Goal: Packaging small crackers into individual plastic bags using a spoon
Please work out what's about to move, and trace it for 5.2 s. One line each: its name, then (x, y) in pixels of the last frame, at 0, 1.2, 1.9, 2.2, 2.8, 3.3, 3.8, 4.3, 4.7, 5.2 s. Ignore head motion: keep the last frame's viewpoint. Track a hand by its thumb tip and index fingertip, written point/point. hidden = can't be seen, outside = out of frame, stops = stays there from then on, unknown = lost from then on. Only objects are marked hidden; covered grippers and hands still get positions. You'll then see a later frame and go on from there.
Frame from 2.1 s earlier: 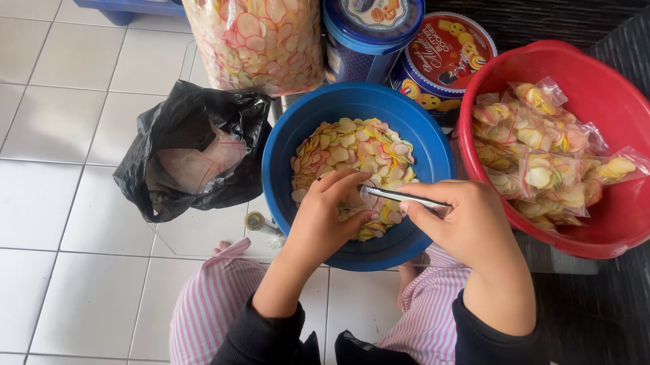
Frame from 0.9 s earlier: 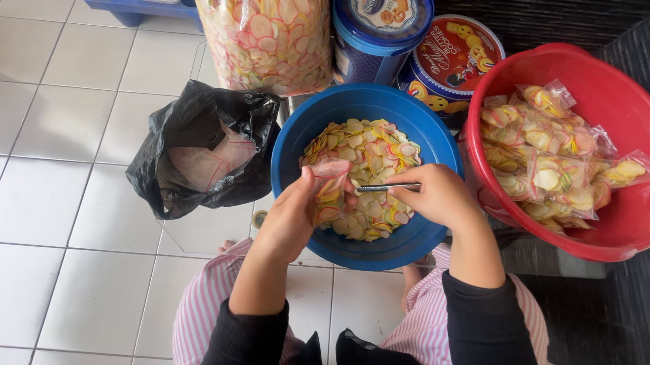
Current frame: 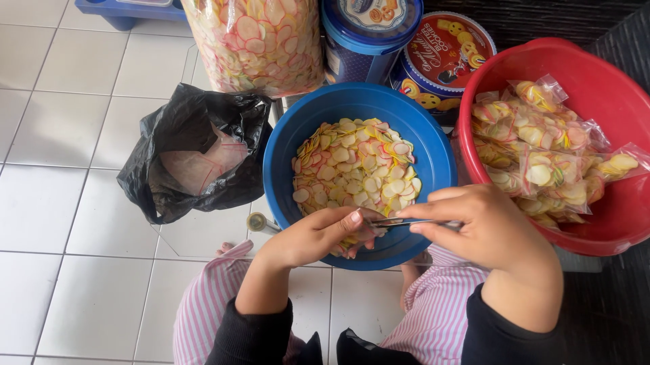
metal tongs: (404, 221) (407, 178) (405, 220) (420, 207) (394, 189) (403, 190) (403, 188) (451, 182) (498, 159) (350, 206)
small clear plastic bag: (357, 232) (324, 194) (357, 223) (354, 217) (349, 197) (355, 201) (368, 198) (395, 177) hidden hidden
left hand: (357, 216)/(379, 232) (331, 193)/(342, 193) (375, 247)/(381, 227) (367, 228)/(374, 232) (338, 176)/(365, 168) (342, 180)/(339, 176) (362, 183)/(358, 175) (356, 180)/(355, 161) (301, 172)/(307, 169) (219, 155)/(217, 143)
right hand: (413, 227)/(398, 215) (415, 182)/(404, 167) (401, 228)/(387, 211) (439, 228)/(421, 194) (358, 194)/(364, 181) (370, 193)/(375, 191) (381, 191)/(383, 182) (413, 177)/(415, 166) (485, 172)/(494, 162) (357, 209)/(347, 203)

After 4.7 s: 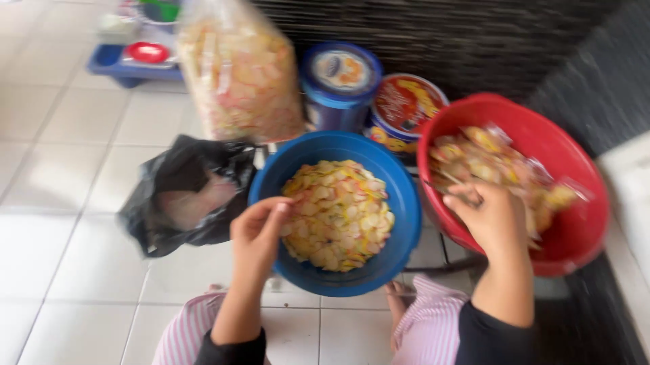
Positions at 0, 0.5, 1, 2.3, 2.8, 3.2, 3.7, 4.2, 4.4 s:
metal tongs: (457, 190) (332, 237) (326, 245) (399, 194) (390, 196) (367, 210) (363, 202) (375, 198) (369, 201)
small clear plastic bag: hidden hidden (225, 186) (353, 204) (316, 171) (317, 197) (331, 201) (341, 212) (339, 219)
left hand: (284, 205)/(290, 203) (212, 194)/(210, 184) (227, 192)/(223, 207) (341, 210)/(338, 192) (329, 196)/(320, 177) (348, 214)/(351, 219) (332, 218)/(325, 231) (356, 236)/(341, 186) (355, 229)/(342, 201)
right hand: (448, 201)/(455, 193) (338, 239)/(328, 234) (331, 245)/(326, 240) (368, 208)/(382, 206) (377, 203)/(381, 196) (355, 225)/(359, 221) (342, 223)/(349, 222) (347, 215)/(356, 220) (349, 221)/(355, 224)

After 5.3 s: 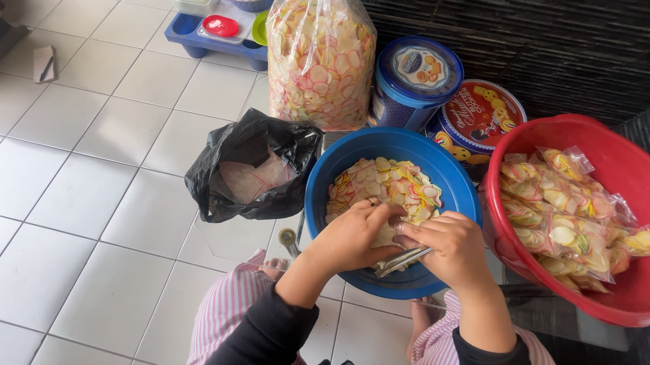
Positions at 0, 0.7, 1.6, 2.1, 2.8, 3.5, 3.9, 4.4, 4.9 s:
metal tongs: (403, 261) (405, 240) (436, 228) (399, 234) (429, 233) (414, 233) (417, 252) (411, 248) (450, 230)
small clear plastic bag: (388, 232) (374, 204) (370, 215) (363, 199) (372, 223) (379, 234) (364, 192) (359, 196) (377, 213)
left hand: (399, 251)/(403, 217) (393, 218)/(381, 181) (387, 236)/(389, 194) (380, 215)/(375, 177) (381, 245)/(384, 200) (392, 246)/(395, 215) (374, 207)/(370, 173) (362, 204)/(362, 164) (395, 235)/(393, 194)
right hand: (400, 235)/(399, 230) (418, 240)/(424, 250) (446, 231)/(439, 226) (402, 237)/(406, 238) (434, 235)/(425, 231) (412, 238)/(413, 227) (418, 253)/(423, 257) (414, 250)/(407, 245) (452, 234)/(452, 222)

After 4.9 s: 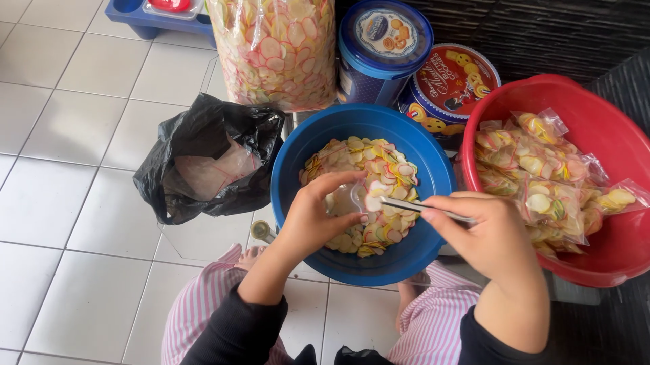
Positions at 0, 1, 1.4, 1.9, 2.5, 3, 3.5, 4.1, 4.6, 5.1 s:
metal tongs: (425, 210) (366, 210) (348, 233) (420, 211) (432, 206) (400, 232) (432, 219) (426, 195) (388, 234) (437, 187)
small clear plastic bag: (347, 199) (334, 178) (334, 181) (344, 196) (343, 190) (346, 193) (352, 199) (343, 182) (349, 185) (355, 190)
left hand: (368, 220)/(363, 177) (350, 197)/(344, 157) (352, 196)/(346, 159) (358, 212)/(363, 173) (353, 204)/(359, 166) (358, 208)/(362, 169) (362, 217)/(367, 179) (363, 198)/(360, 163) (355, 209)/(357, 165) (374, 210)/(371, 166)
right hand: (426, 215)/(425, 202) (368, 213)/(372, 210) (356, 229)/(354, 227) (422, 216)/(413, 206) (434, 215)/(430, 199) (404, 238)/(401, 235) (436, 225)/(428, 214) (426, 206)/(425, 190) (389, 232)/(386, 235) (435, 192)/(437, 180)

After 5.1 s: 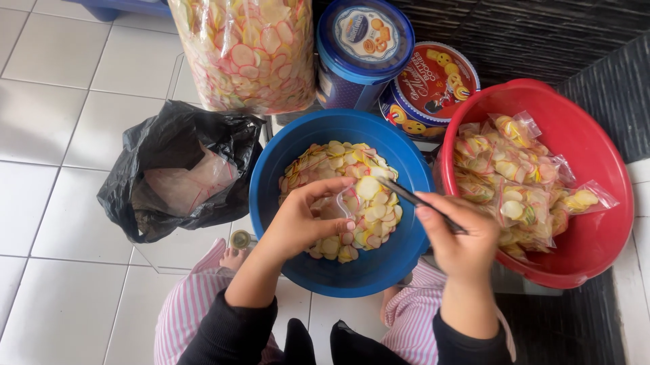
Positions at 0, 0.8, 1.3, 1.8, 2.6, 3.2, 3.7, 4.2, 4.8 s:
metal tongs: (419, 204) (378, 232) (404, 220) (400, 201) (368, 220) (358, 222) (383, 203) (393, 207) (368, 217)
small clear plastic bag: (339, 205) (329, 192) (327, 195) (329, 193) (323, 195) (329, 197) (330, 197) (337, 203) (331, 199)
left hand: (358, 226)/(354, 179) (348, 215)/(338, 168) (345, 214)/(341, 172) (348, 212)/(342, 170) (330, 219)/(331, 171) (338, 222)/(339, 176) (338, 222)/(339, 176) (346, 230)/(348, 181) (340, 225)/(340, 178)
right hand: (417, 209)/(419, 197) (373, 241)/(366, 228) (406, 228)/(401, 216) (399, 208)/(400, 193) (371, 227)/(370, 213) (357, 227)/(353, 215) (383, 211)/(380, 194) (397, 221)/(398, 196) (369, 224)/(371, 215)

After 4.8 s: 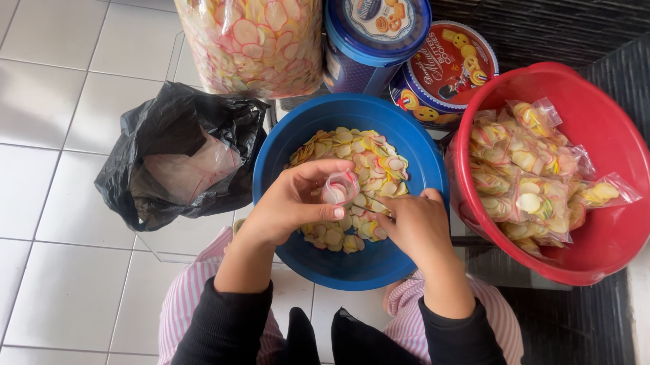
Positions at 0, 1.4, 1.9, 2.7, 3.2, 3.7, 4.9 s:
metal tongs: (376, 208) (373, 205) (422, 194) (399, 208) (408, 199) (407, 202) (395, 209)
small clear plastic bag: (339, 190) (334, 184) (352, 194) (332, 178) (337, 182) (340, 186) (334, 195)
left hand: (348, 217)/(348, 167) (345, 211)/(345, 162) (364, 222)/(364, 172) (347, 202)/(342, 154) (351, 207)/(347, 160) (355, 210)/(351, 161) (320, 187)/(355, 161)
right hand: (377, 215)/(379, 205) (375, 211)/(379, 200) (417, 209)/(422, 187) (404, 215)/(412, 205) (412, 210)/(416, 197) (409, 205)/(410, 200) (400, 218)/(403, 200)

